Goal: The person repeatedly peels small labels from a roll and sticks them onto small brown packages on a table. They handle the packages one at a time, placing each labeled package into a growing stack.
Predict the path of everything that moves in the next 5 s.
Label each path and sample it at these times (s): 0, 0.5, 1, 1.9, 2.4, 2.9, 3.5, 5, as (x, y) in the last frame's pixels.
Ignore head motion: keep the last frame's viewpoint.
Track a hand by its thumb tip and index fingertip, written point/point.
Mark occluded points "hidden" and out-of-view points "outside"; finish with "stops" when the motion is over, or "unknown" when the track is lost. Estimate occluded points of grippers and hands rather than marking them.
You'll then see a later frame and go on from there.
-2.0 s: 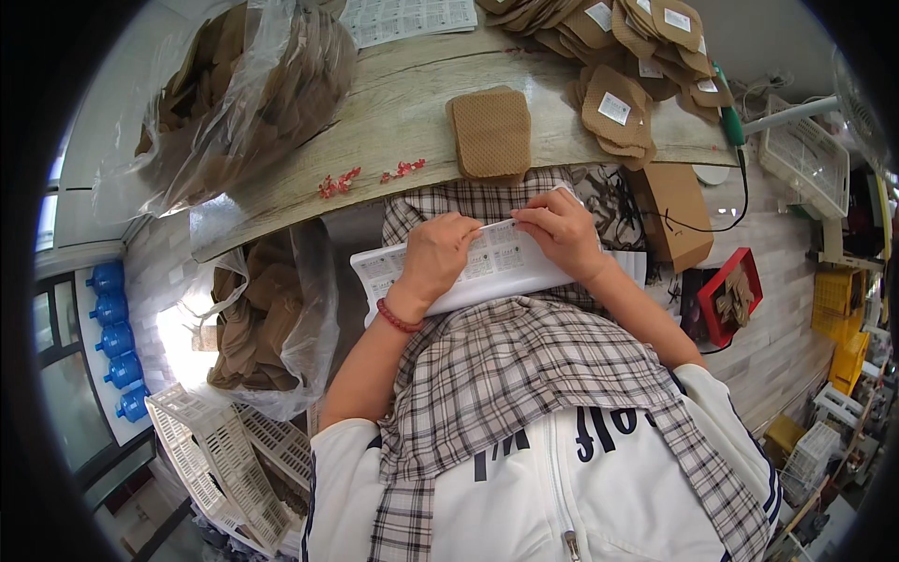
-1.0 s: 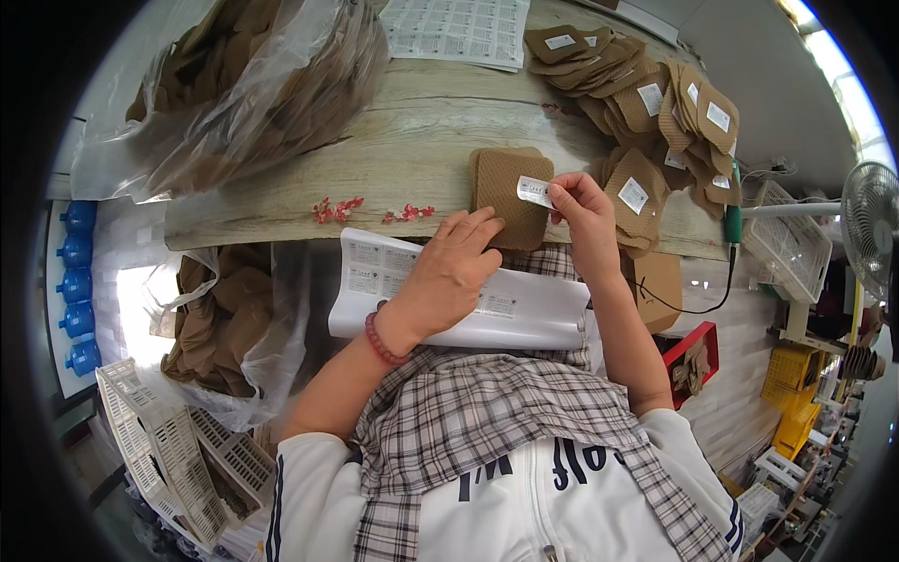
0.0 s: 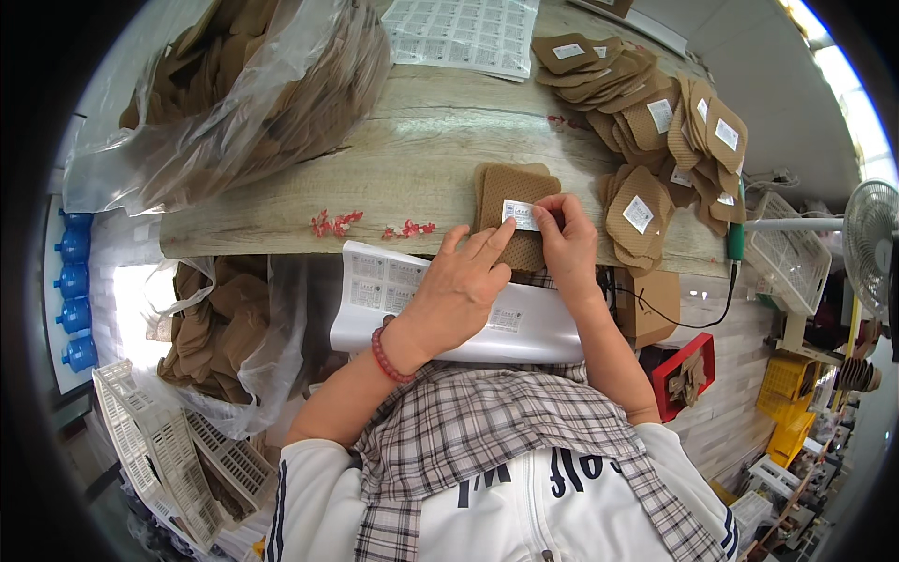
white label backing sheet: (461, 309) (461, 309) (461, 309) (461, 309) (492, 326) (488, 328) (488, 320) (488, 320)
brown textured pad: (518, 216) (518, 216) (515, 213) (624, 189) (623, 206) stops
small white printed label: (521, 215) (519, 218) (515, 211) (624, 190) (623, 206) stops
small white printed label: hidden hidden hidden hidden (497, 289) (498, 292) (534, 206) (515, 222)
left hand: (488, 282)/(492, 281) (483, 280)/(491, 277) (489, 272)/(494, 268) (500, 261)/(496, 259) (477, 288)/(476, 282) (470, 280)/(469, 279) (485, 283)/(481, 283) (478, 281)/(481, 280)
right hand: (537, 209)/(541, 209) (539, 214)/(545, 195) (537, 199)/(543, 186) (638, 182)/(671, 152) (526, 287)/(526, 284) (525, 299)/(522, 299) (555, 205)/(552, 208) (545, 213)/(555, 195)

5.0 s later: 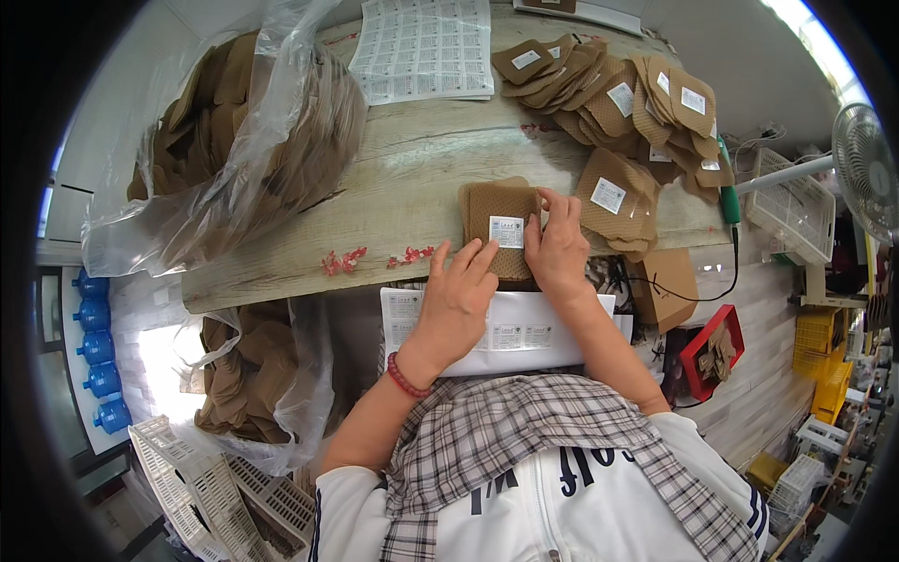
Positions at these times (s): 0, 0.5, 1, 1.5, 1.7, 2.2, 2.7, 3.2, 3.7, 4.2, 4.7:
white label backing sheet: (497, 330) (497, 330) (497, 330) (520, 320) (526, 331) (511, 342) (511, 342) (521, 334) (523, 326) stops
brown textured pad: (504, 232) (501, 225) (515, 222) (620, 186) (632, 193) (633, 200) stops
small white printed label: (507, 232) (502, 223) (512, 218) (617, 182) (630, 191) (633, 201) stops
small white printed label: hidden hidden hidden hidden hidden (493, 314) (492, 316) (534, 250) (505, 213) stops
left hand: (480, 292)/(483, 291) (488, 285)/(487, 282) (487, 289)/(484, 288) (501, 296)/(497, 294) (510, 306)/(506, 305) (473, 313)/(472, 309) (469, 306)/(468, 305) (477, 299)/(477, 299) (487, 290)/(489, 287) stops
right hand: (533, 217)/(539, 199) (526, 195)/(533, 186) (526, 199)/(548, 160) (638, 172)/(652, 146) (649, 172)/(666, 152) (519, 312)/(521, 305) (517, 314)/(518, 313) (552, 244)/(549, 245) (518, 199)/(520, 199) stops

